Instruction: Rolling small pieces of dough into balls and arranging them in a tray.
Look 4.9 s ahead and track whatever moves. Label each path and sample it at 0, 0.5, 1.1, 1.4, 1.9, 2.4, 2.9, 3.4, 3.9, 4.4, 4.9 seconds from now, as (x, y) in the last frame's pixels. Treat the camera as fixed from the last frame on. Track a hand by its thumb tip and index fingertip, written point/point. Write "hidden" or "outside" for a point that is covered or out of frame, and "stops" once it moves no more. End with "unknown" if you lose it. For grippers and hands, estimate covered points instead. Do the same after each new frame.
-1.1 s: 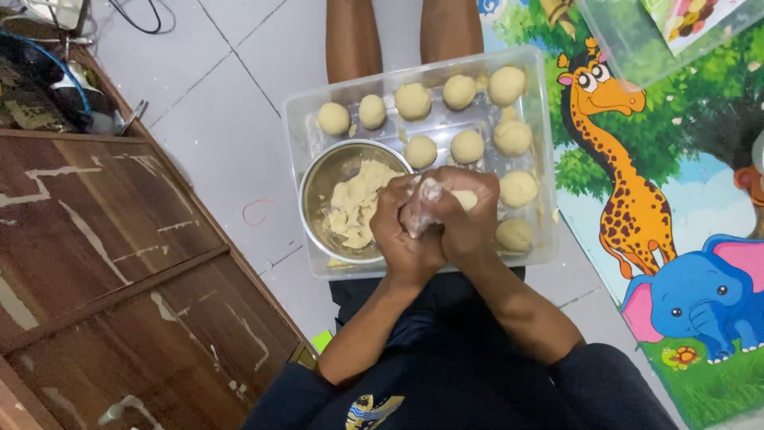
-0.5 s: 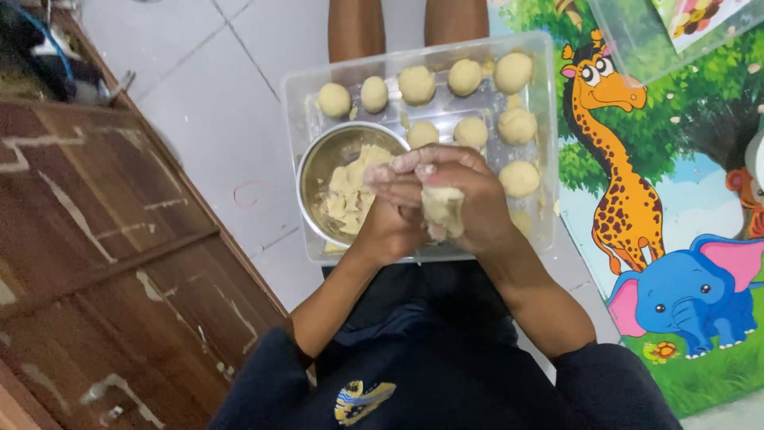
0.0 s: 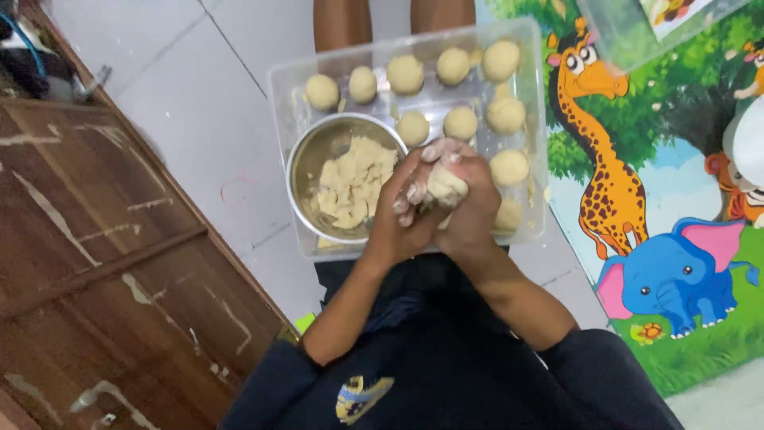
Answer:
pale yellow lump of dough: (446, 186) (442, 188) (444, 204) (446, 206) (455, 200) (446, 207) (445, 179) (442, 194) (424, 189) (432, 217) (415, 185)
left hand: (448, 197)/(436, 147) (454, 195)/(430, 131) (439, 231)/(447, 137) (448, 232)/(449, 196) (452, 217)/(442, 172) (444, 217)/(453, 193) (417, 208)/(415, 152) (458, 212)/(458, 179) (436, 190)/(432, 177) (429, 242)/(442, 159) (412, 200)/(406, 168)
right hand: (452, 153)/(418, 156) (454, 136)/(432, 161) (448, 158)/(422, 192) (426, 180)/(393, 157) (418, 170)/(418, 214) (409, 186)/(381, 192) (397, 197)/(409, 214) (444, 168)/(425, 185) (443, 158)/(433, 188) (418, 189)/(411, 204) (453, 158)/(395, 192)

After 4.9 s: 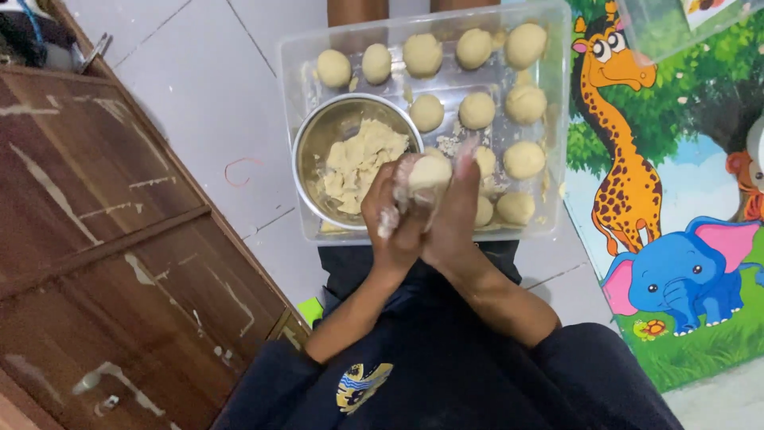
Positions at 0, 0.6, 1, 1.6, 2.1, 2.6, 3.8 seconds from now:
pale yellow lump of dough: (429, 176) (444, 185) (434, 198) (445, 169) (437, 190) (458, 182) (406, 205)
left hand: (425, 191)/(419, 157) (427, 228)/(424, 155) (439, 217)/(418, 143) (411, 208)/(418, 132) (459, 188)/(429, 161) (466, 180)/(438, 130) (339, 163)/(414, 92)
right hand: (472, 148)/(409, 183) (464, 126)/(438, 170) (448, 147)/(420, 174) (439, 137)/(409, 103) (424, 171)/(406, 163) (445, 145)/(434, 142) (388, 242)/(388, 142)

